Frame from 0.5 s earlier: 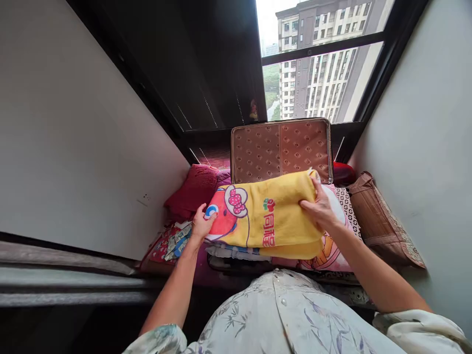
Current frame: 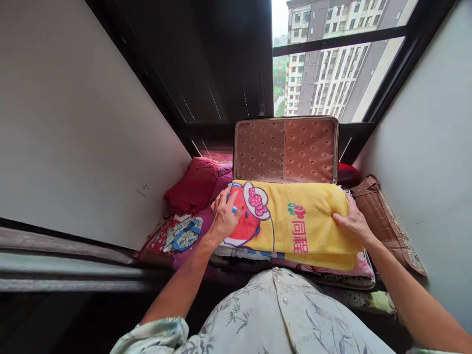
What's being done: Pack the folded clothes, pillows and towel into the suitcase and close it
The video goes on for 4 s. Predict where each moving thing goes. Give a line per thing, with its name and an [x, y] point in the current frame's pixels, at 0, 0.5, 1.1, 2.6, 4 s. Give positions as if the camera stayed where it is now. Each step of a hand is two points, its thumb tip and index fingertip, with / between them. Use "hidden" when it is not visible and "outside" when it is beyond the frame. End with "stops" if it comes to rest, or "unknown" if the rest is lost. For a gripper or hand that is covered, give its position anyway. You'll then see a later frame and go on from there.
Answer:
black suitcase lid with brown patterned lining: [286, 150] [286, 150] [286, 150] [290, 147] [285, 227]
left hand: [242, 206]/[238, 193] [253, 213]/[249, 200] [269, 203]/[267, 192] [270, 205]/[268, 193] unknown

